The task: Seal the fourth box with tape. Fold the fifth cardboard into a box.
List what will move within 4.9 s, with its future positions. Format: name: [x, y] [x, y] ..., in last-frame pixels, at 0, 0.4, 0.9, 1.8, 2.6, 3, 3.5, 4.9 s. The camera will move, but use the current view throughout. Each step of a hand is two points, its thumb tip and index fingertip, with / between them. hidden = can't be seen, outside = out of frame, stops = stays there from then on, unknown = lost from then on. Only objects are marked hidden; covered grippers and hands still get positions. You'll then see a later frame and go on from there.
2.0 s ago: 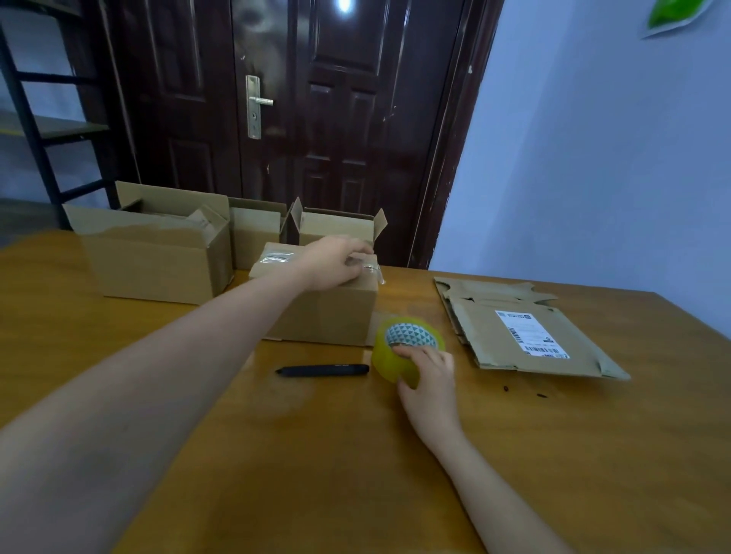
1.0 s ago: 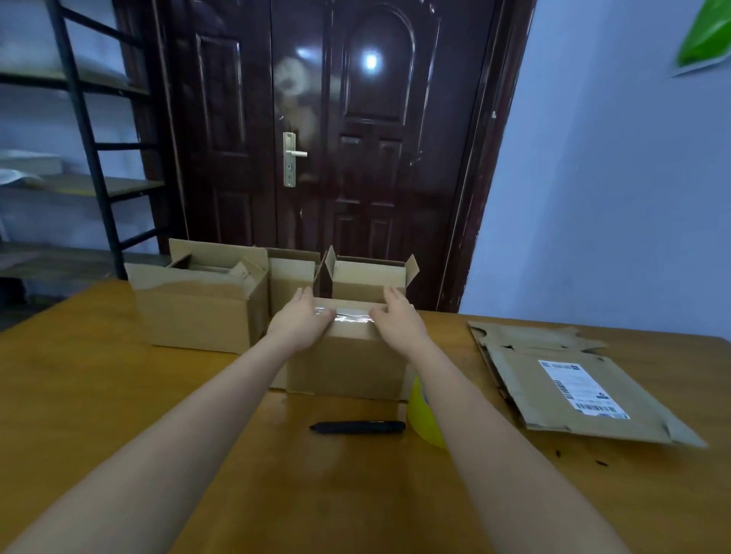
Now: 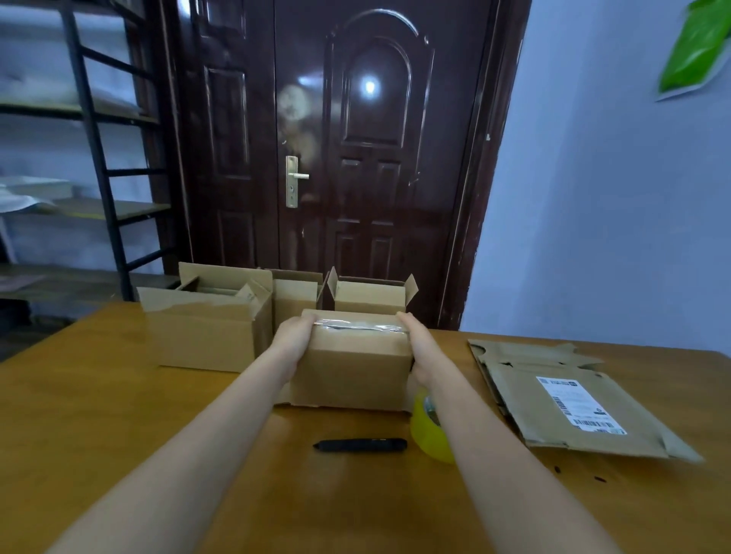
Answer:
small plain cardboard box: [353, 361] [359, 315] [361, 257] [336, 337] [327, 334] stops
cardboard box with white shipping label: [574, 402] [574, 402] [574, 402] [574, 402] [574, 402] [574, 402] [569, 402] [548, 300]
left hand: [312, 312]/[318, 322] [301, 275]/[291, 255] [298, 271]/[303, 245] [302, 349]/[291, 335] [323, 357]/[314, 343] [445, 359]/[435, 336] [520, 373]/[503, 349] [519, 270]/[533, 242]
right hand: [394, 313]/[394, 311] [422, 280]/[396, 298] [412, 287]/[433, 259] [368, 356]/[394, 325] [433, 362]/[437, 332] [533, 380]/[528, 357] [622, 409]/[623, 374] [623, 329]/[625, 329]

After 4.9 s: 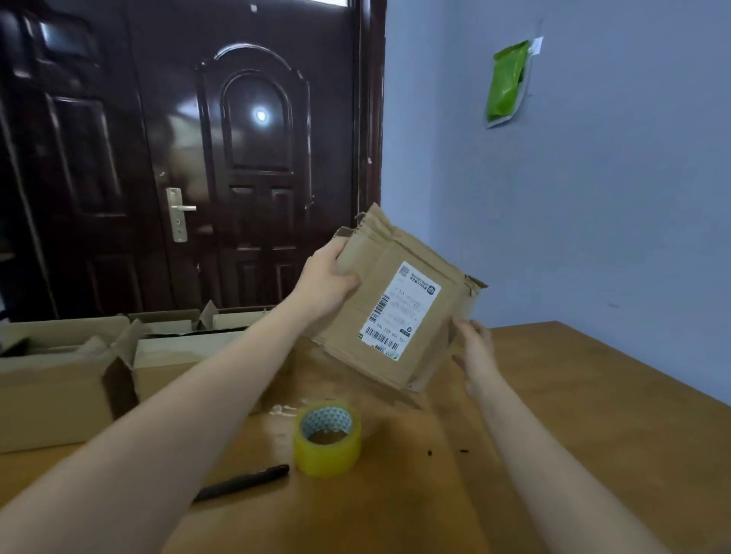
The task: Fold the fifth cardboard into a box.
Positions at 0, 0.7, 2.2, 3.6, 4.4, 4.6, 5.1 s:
cardboard box with white shipping label: [397, 303] [275, 332] [151, 488] [102, 523] [118, 518] [109, 517] [67, 535]
left hand: [356, 281]/[363, 255] [256, 283]/[294, 258] outside/[59, 390] [11, 483]/[20, 509] [25, 497]/[23, 441] [17, 487]/outside outside/[7, 474]
right hand: [455, 318]/[461, 317] [324, 337]/[318, 302] [219, 511]/[262, 398] [162, 490]/[168, 454] [195, 470]/[236, 386] [200, 427]/[237, 368] [166, 432]/[148, 425]

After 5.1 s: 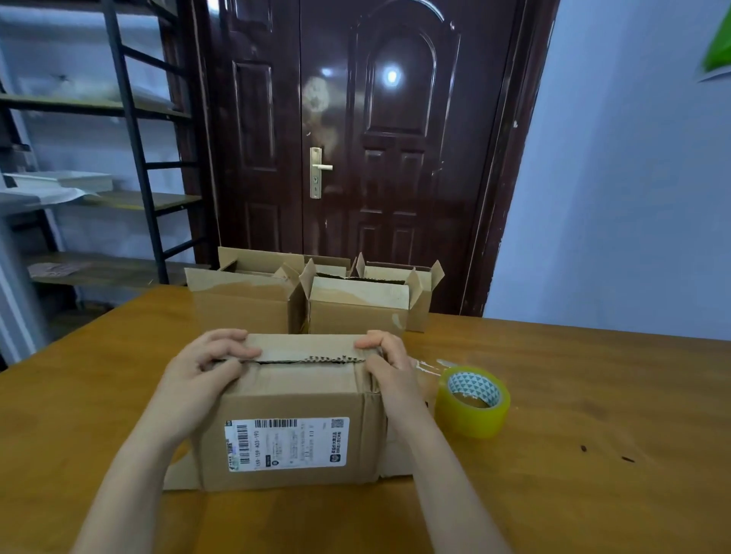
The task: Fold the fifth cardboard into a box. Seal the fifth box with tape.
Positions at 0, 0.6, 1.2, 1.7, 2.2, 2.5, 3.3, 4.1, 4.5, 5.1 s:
cardboard box with white shipping label: [292, 414] [296, 402] [302, 401] [302, 402] [303, 401] [306, 402] [298, 406] [306, 396] [319, 396] [323, 394]
yellow packing tape roll: [472, 402] [472, 402] [471, 400] [471, 399] [448, 364] [403, 305] [301, 309] [373, 287] [417, 286] [491, 341]
left hand: [248, 362]/[265, 357] [268, 343]/[258, 365] [283, 333]/[264, 351] [282, 334]/[266, 351] [289, 336]/[273, 337] [297, 341]/[309, 332] [277, 318]/[273, 334] [217, 292]/[235, 302] [232, 292]/[246, 303] [239, 310]/[252, 319]
right hand: [363, 357]/[348, 347] [360, 347]/[347, 339] [470, 409]/[451, 396] [445, 412]/[450, 395] [433, 361]/[444, 369] [391, 304]/[403, 318] [281, 305]/[284, 287] [391, 270]/[359, 243] [423, 262]/[426, 249] [470, 304]/[431, 274]

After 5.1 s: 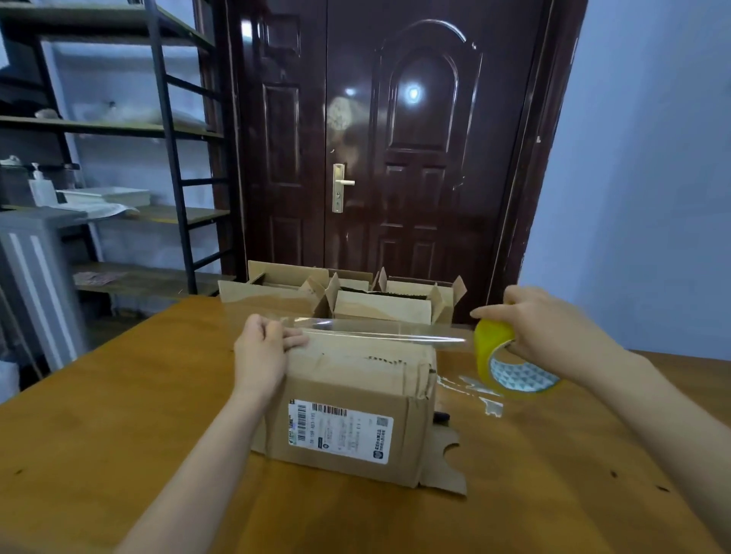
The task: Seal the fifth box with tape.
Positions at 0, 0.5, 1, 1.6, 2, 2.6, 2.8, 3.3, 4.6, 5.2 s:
cardboard box with white shipping label: [348, 406] [355, 406] [356, 407] [354, 406] [352, 408] [353, 408] [353, 408] [356, 407] [259, 407] [322, 401]
yellow packing tape roll: [516, 359] [507, 388] [485, 419] [477, 422] [473, 423] [473, 423] [470, 425] [437, 400] stops
black utility knife: [441, 417] [441, 417] hidden hidden hidden hidden hidden hidden [455, 369] [465, 322]
left hand: [271, 322]/[283, 331] [271, 324]/[287, 326] [269, 322]/[284, 331] [284, 348]/[295, 358] [288, 372]/[296, 379] [334, 333]/[308, 330] [344, 345]/[313, 321] [383, 365]/[394, 339] [287, 363]/[303, 336] [362, 358]/[365, 332]
right hand: [494, 321]/[456, 291] [476, 356]/[447, 323] [472, 385]/[440, 349] [463, 391]/[439, 352] [454, 396]/[433, 357] [454, 395]/[437, 356] [452, 397]/[440, 361] [514, 372]/[498, 360] [466, 382]/[460, 393] [477, 334]/[473, 356]

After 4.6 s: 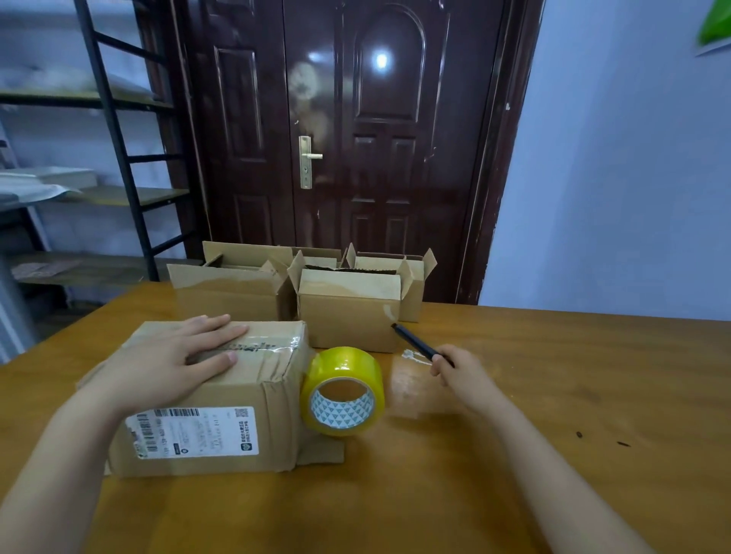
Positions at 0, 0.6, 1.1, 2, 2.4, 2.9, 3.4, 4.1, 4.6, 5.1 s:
cardboard box with white shipping label: [209, 400] [283, 387] [282, 383] [278, 387] stops
yellow packing tape roll: [343, 392] [343, 392] [343, 392] [343, 392] [343, 392] [343, 392] [343, 392] [343, 392] [343, 392] [380, 368]
black utility knife: [420, 345] [425, 295] [451, 302] [426, 331] [433, 336] [461, 357] [480, 389] [496, 417] [460, 446] [466, 445]
left hand: [238, 350]/[258, 319] [323, 340]/[327, 312] [373, 330]/[369, 327] [365, 324]/[385, 333] [365, 326]/[384, 333] [365, 325]/[385, 332] [365, 326]/[385, 335] [367, 327]/[385, 333] [367, 329]/[386, 334] [366, 327]/[381, 324]
right hand: [436, 355]/[430, 367] [443, 307]/[439, 330] [406, 337]/[408, 299] [410, 331]/[405, 338] [418, 331]/[412, 345] [450, 358]/[441, 363] [473, 392]/[459, 385] [484, 404]/[468, 404] [482, 439]/[445, 390] [368, 368]/[372, 322]

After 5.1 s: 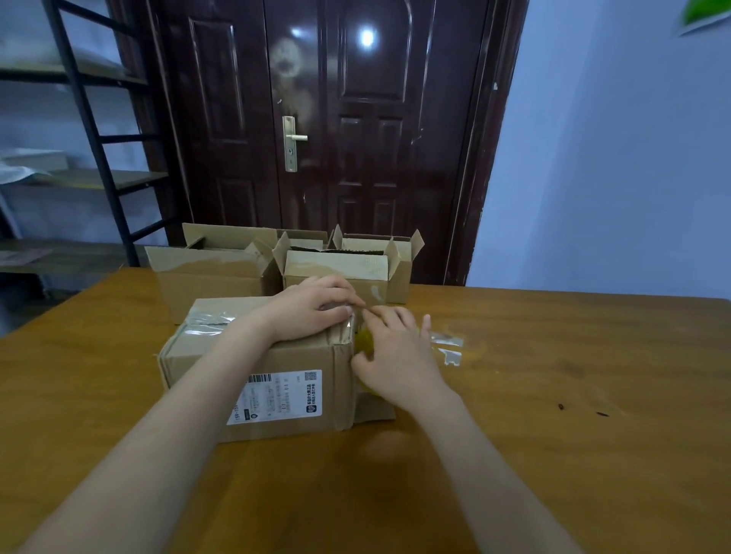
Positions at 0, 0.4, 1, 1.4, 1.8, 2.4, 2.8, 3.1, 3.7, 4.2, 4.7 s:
cardboard box with white shipping label: [265, 369] [266, 368] [265, 369] [265, 367] [265, 371] [265, 371] [272, 369] [264, 372] [266, 376] [329, 322] [397, 210]
yellow packing tape roll: [368, 346] [376, 349] [448, 344] [495, 348] [487, 368] [499, 368] [504, 377] stops
left hand: [353, 307]/[368, 303] [352, 307]/[370, 304] [352, 308]/[368, 307] [354, 307]/[370, 306] [359, 312]/[369, 296] [374, 321]/[365, 343] [273, 234]/[285, 222] [222, 288]/[200, 303] [234, 333]/[212, 287] [291, 291]/[247, 215] [304, 247]/[275, 178]
right hand: [356, 347]/[359, 302] [359, 326]/[361, 303] [459, 314]/[459, 296] [510, 338]/[509, 324] [490, 377]/[492, 362] [455, 352]/[456, 340] [350, 299]/[344, 288] [322, 279]/[351, 273] [300, 329]/[353, 282] [424, 256]/[386, 289] [482, 271]/[497, 224]

